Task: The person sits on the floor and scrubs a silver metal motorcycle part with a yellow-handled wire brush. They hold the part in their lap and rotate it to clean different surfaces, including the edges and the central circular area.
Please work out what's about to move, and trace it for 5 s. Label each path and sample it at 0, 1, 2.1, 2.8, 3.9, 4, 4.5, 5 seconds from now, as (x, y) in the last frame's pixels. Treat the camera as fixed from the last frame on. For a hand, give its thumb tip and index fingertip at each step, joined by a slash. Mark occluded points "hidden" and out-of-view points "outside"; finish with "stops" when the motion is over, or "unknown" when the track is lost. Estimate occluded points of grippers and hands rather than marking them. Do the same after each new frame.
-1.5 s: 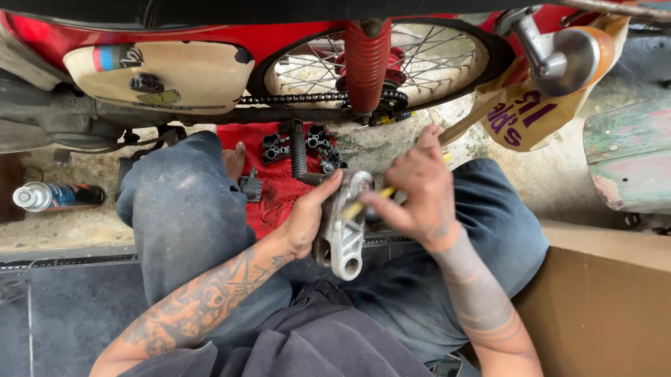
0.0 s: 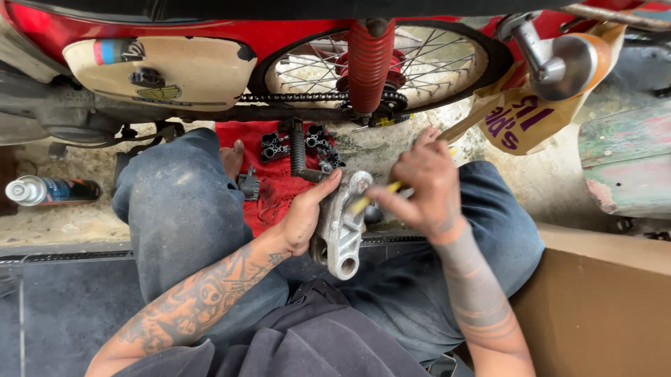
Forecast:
silver metal triple clamp with steering stem: (344, 222) (340, 223) (341, 219) (340, 222) (360, 226) (358, 223) (359, 230) (344, 212)
yellow-handled wire brush: (396, 186) (407, 174) (408, 170) (404, 182) (380, 189) (400, 169) (398, 173) (405, 197)
left hand: (347, 171)/(363, 181) (349, 174)/(362, 179) (350, 178)/(365, 183) (349, 176)/(364, 176) (375, 254)/(357, 228) (373, 253)/(353, 226) (370, 263)/(358, 230) (354, 220)/(357, 218)
right hand: (366, 191)/(393, 191) (379, 178)/(410, 181) (378, 170)/(407, 182) (380, 181)/(401, 191) (349, 202)/(379, 193) (366, 172)/(399, 172) (364, 175)/(397, 178) (385, 200)/(395, 206)

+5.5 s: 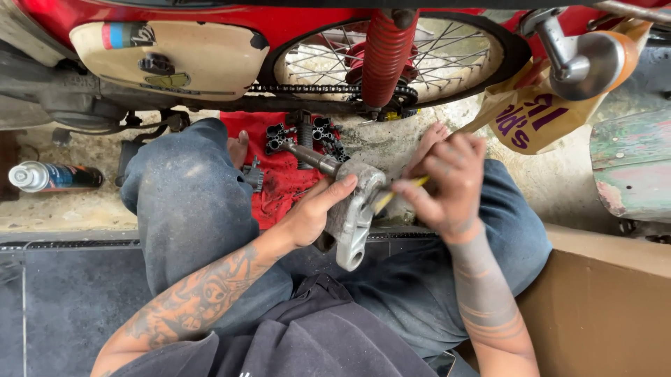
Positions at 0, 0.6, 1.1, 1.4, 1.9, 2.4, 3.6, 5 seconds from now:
silver metal triple clamp with steering stem: (354, 209) (357, 199) (358, 170) (352, 143) (324, 144) (363, 190) (423, 175) (404, 158)
yellow-handled wire brush: (421, 181) (424, 167) (444, 126) (430, 133) (381, 141) (449, 163) (505, 136) (518, 120)
left hand: (365, 180)/(373, 189) (379, 155)/(387, 158) (388, 120)/(394, 136) (368, 93)/(380, 121) (347, 100)/(356, 141) (379, 165)/(380, 199) (433, 172)/(421, 180) (399, 86)/(438, 118)
right hand: (395, 188)/(420, 183) (390, 172)/(420, 170) (417, 122)/(437, 134) (436, 136)/(417, 110) (368, 152)/(363, 97) (427, 165)/(417, 134) (484, 132)/(483, 115) (470, 109)/(496, 119)

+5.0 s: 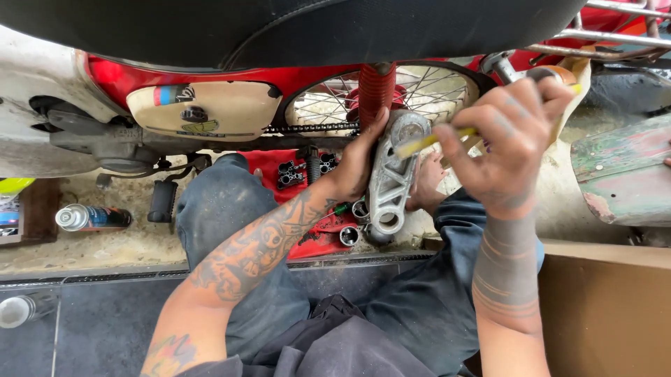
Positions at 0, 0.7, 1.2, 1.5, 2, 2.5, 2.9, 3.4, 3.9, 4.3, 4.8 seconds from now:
silver metal triple clamp with steering stem: (395, 171) (399, 175) (401, 172) (403, 167) (401, 173) (396, 166) (395, 177) (402, 179) stops
yellow-handled wire brush: (472, 129) (452, 145) (441, 141) (446, 135) (495, 126) (477, 134) (499, 124) (516, 138) (513, 138) (468, 166) (477, 161)
left hand: (385, 114)/(420, 138) (398, 118)/(424, 119) (386, 137)/(411, 134) (380, 204)/(406, 155) (413, 200)/(408, 139) (413, 185)/(409, 133) (413, 199)/(406, 150) (418, 201)/(410, 149) (417, 202)/(408, 146) (415, 202)/(410, 150) (418, 204)/(409, 152)
right hand: (434, 123)/(458, 130) (432, 182)/(428, 113) (403, 156)/(410, 101) (411, 149)/(416, 99) (491, 137)/(479, 113) (411, 143)/(452, 136) (435, 129)/(471, 132) (458, 142)/(498, 139) (458, 135)/(501, 139) (402, 172)/(438, 169) (413, 165)/(447, 166)

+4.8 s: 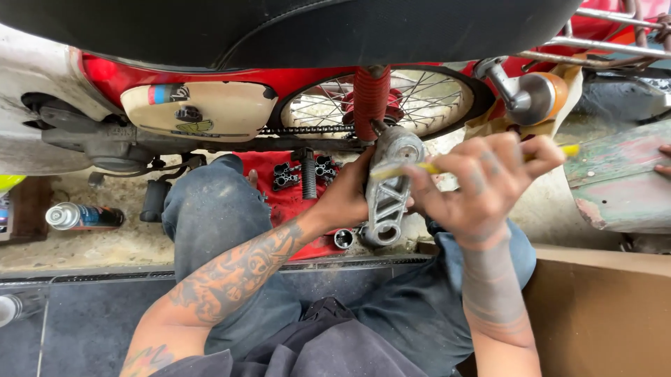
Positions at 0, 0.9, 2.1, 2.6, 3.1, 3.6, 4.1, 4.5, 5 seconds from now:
yellow-handled wire brush: (467, 163) (486, 149) (490, 147) (498, 144) (485, 154) (472, 165) (497, 155) (475, 164) (477, 166)
right hand: (404, 167)/(437, 168) (423, 144)/(458, 147) (430, 145)/(465, 146) (445, 136)/(478, 143) (424, 149)/(459, 151) (412, 165)/(443, 168) (437, 147)/(471, 159) (413, 164)/(446, 169) (416, 167)/(447, 171)

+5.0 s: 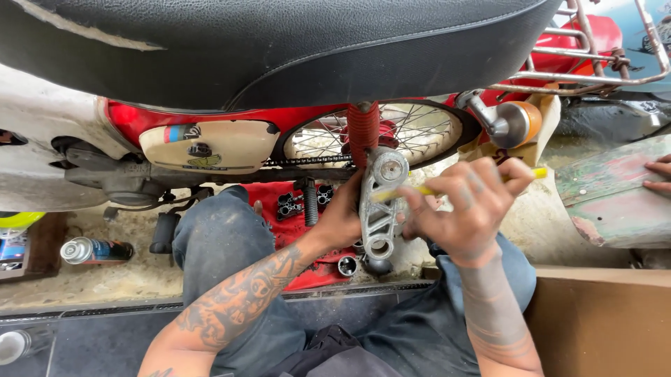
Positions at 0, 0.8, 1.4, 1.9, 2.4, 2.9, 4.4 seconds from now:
yellow-handled wire brush: (453, 185) (473, 175) (463, 183) (476, 174) (454, 182) (452, 180) (467, 172)
right hand: (399, 188)/(428, 192) (419, 173)/(454, 178) (412, 181)/(441, 186) (424, 171)/(458, 174) (408, 180)/(439, 182) (405, 188)/(436, 185) (435, 167)/(467, 170)

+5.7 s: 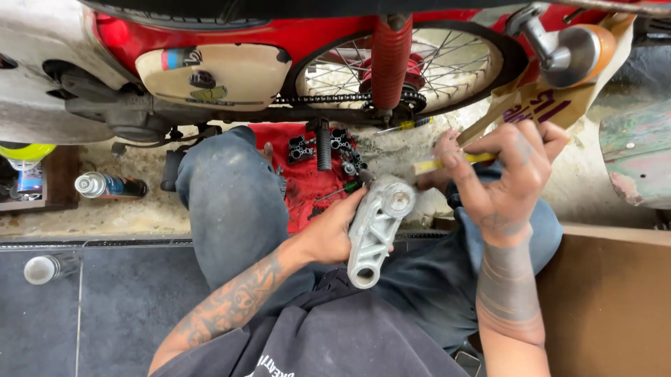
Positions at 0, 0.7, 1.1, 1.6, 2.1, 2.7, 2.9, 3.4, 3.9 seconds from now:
silver metal triple clamp with steering stem: (377, 229) (365, 252) (381, 222) (374, 200) (362, 197) (300, 198) (305, 199) (359, 204) (361, 201)
yellow-handled wire brush: (482, 157) (494, 232) (501, 228) (469, 221) (490, 246) (575, 277) (567, 286) (497, 249) (453, 234)
left hand: (390, 252)/(385, 207) (365, 274)/(367, 225) (346, 239)/(359, 206) (339, 211)/(351, 185) (330, 209)/(345, 180) (278, 214)/(287, 186) (283, 214)/(291, 183) (333, 220)/(338, 188) (326, 214)/(341, 181)
right hand: (458, 140)/(475, 163) (502, 226)/(499, 217) (519, 222)/(515, 212) (480, 212)/(477, 217) (506, 236)/(501, 236) (598, 285)/(574, 269) (593, 283)/(567, 278) (516, 241)/(512, 237) (464, 225)/(461, 226)

